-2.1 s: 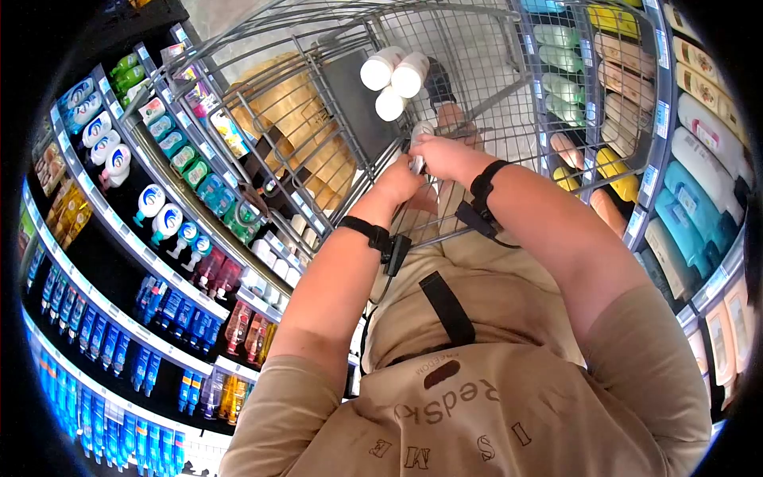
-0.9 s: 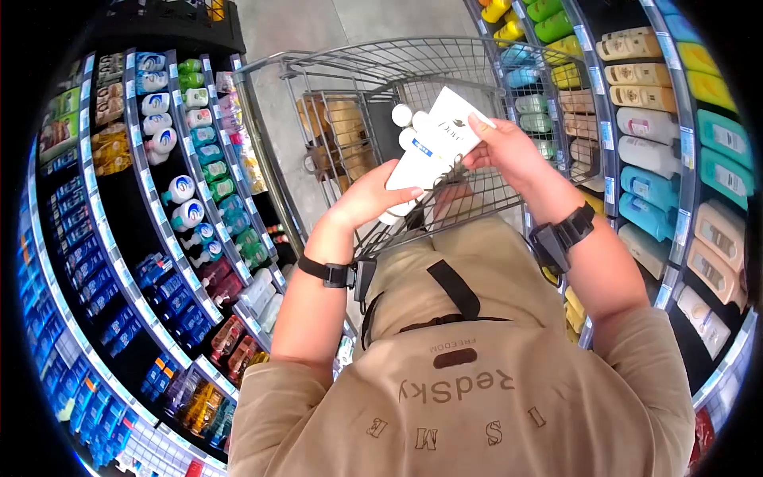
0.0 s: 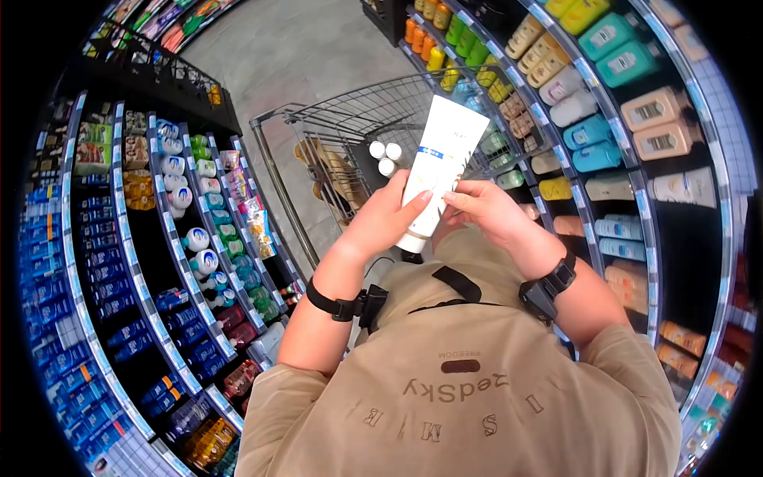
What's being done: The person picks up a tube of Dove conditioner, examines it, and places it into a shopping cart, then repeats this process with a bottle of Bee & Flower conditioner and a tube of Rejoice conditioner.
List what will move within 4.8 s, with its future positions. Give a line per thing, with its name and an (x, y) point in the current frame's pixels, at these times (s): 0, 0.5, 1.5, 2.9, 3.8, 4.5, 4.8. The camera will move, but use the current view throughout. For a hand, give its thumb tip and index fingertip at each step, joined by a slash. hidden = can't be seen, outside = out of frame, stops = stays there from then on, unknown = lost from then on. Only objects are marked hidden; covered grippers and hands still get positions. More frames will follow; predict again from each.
white Dove conditioner tube: (436, 169) (533, 196) (667, 321) (695, 244) (688, 225) stops
left hand: (429, 190)/(424, 180) (510, 214)/(503, 203) (647, 321)/(647, 308) (677, 238)/(679, 225) (657, 233)/(666, 216) (659, 227)/(668, 212) (663, 232)/(669, 224)
right hand: (446, 190)/(435, 195) (523, 212)/(508, 215) (644, 322)/(641, 314) (676, 247)/(676, 244) (663, 229)/(668, 224) (663, 230)/(669, 222) (669, 258)/(677, 248)

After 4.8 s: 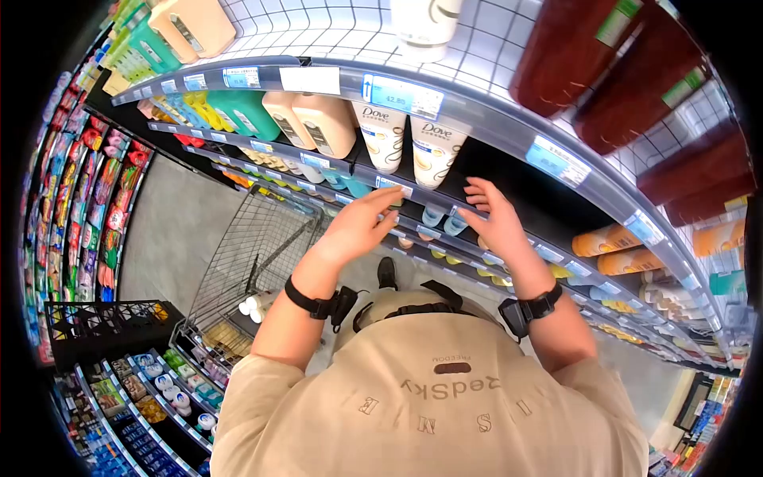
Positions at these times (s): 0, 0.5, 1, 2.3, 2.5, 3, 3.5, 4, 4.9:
left hand: (394, 214)/(403, 190) (357, 300)/(359, 282) (329, 329)/(330, 312) (219, 405)/(216, 397) (223, 399)/(221, 390) (221, 358)/(220, 350) (245, 307)/(243, 308) (254, 294)/(248, 298) (241, 312)/(245, 306)
right hand: (462, 208)/(470, 180) (497, 290)/(499, 283) (479, 305)/(480, 300) (243, 369)/(243, 363) (244, 361)/(245, 355) (230, 313)/(234, 310) (253, 304)/(258, 296) (255, 303)/(260, 294) (261, 276)/(272, 280)

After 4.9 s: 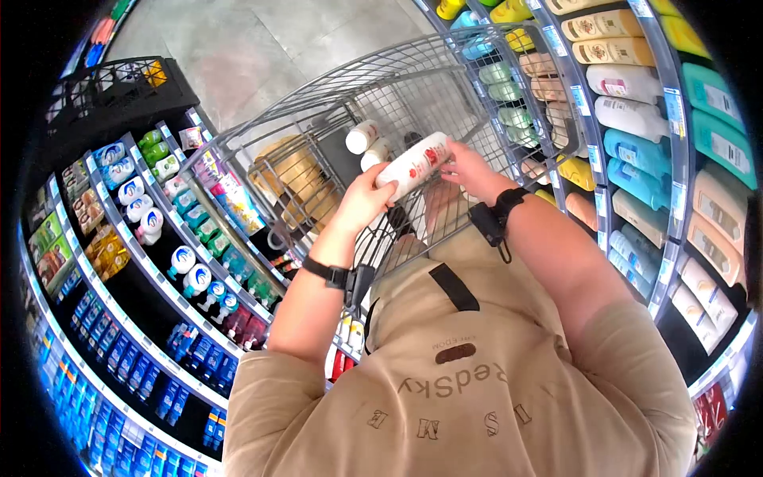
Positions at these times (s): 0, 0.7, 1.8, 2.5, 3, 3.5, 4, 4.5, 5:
white conditioner bottle with red label: (412, 167) (365, 322) (503, 408) (605, 397) (622, 390) (644, 386) (665, 355) (669, 351) (673, 346)
left hand: (396, 181)/(393, 164) (308, 365)/(311, 339) (489, 424)/(505, 397) (588, 406)/(602, 387) (603, 398)/(617, 384) (641, 382)/(657, 381) (661, 350)/(672, 344) (670, 327)/(676, 322) (671, 319)/(677, 314)
right hand: (446, 136)/(443, 142) (428, 287)/(407, 269) (514, 410)/(512, 389) (582, 412)/(590, 394) (598, 400)/(610, 385) (642, 373)/(656, 370) (658, 351)/(666, 341) (665, 335)/(673, 330) (663, 336)/(670, 332)

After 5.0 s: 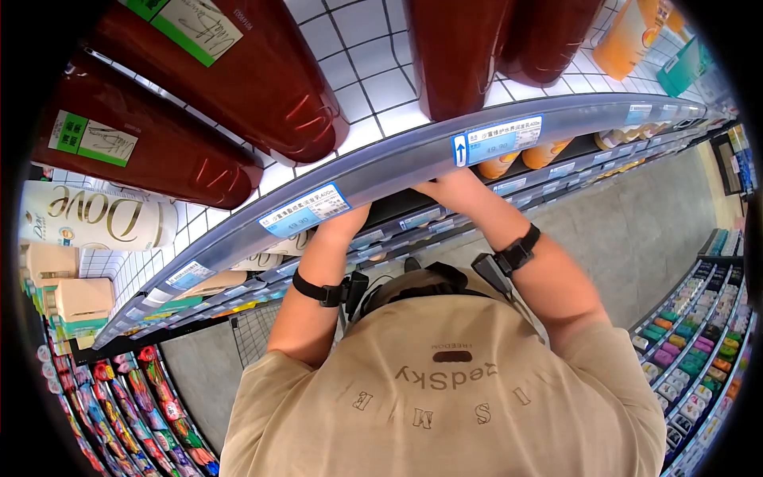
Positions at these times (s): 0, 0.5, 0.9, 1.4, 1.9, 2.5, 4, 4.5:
left hand: (378, 175)/(370, 158) (375, 216)/(367, 200) (389, 311)/(385, 303) (365, 381)/(362, 374) (324, 445)/(321, 440) (318, 475)/(315, 472) (317, 425)/(318, 422) (312, 396)/(319, 401)
right hand: (407, 180)/(407, 154) (514, 228)/(511, 214) (523, 274)/(519, 265) (499, 307)/(491, 300) (396, 384)/(391, 375) (326, 441)/(322, 433) (297, 409)/(301, 406) (320, 403)/(315, 391)

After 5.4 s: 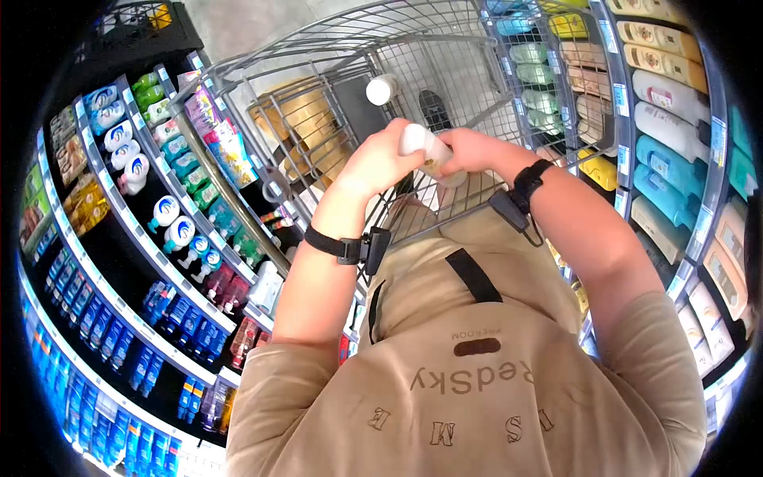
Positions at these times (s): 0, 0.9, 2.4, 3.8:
white conditioner bottle with yellow label: (432, 154) (413, 351) (597, 386) (641, 389)
left hand: (421, 156)/(409, 133) (392, 379)/(400, 320) (578, 389)/(593, 369) (642, 378)/(652, 377)
right hand: (443, 174)/(434, 152) (450, 356)/(407, 317) (586, 395)/(593, 373) (635, 386)/(651, 384)

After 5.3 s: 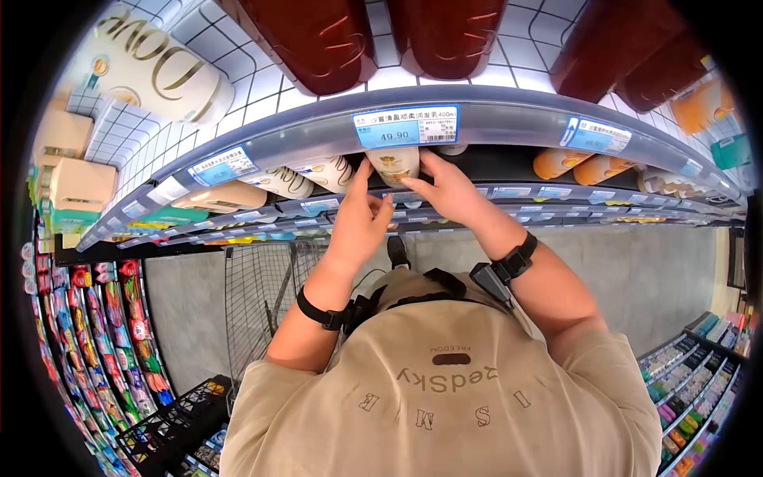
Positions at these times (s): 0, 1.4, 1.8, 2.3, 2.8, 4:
left hand: (387, 196)/(368, 158) (304, 367)/(290, 348) (261, 420)/(250, 412) (269, 442)/(259, 436) (269, 427)/(261, 422) (278, 345)/(279, 352)
right hand: (405, 180)/(405, 155) (414, 301)/(408, 297) (305, 359)/(303, 356) (268, 394)/(266, 392) (261, 379)/(260, 376) (280, 351)/(279, 341)

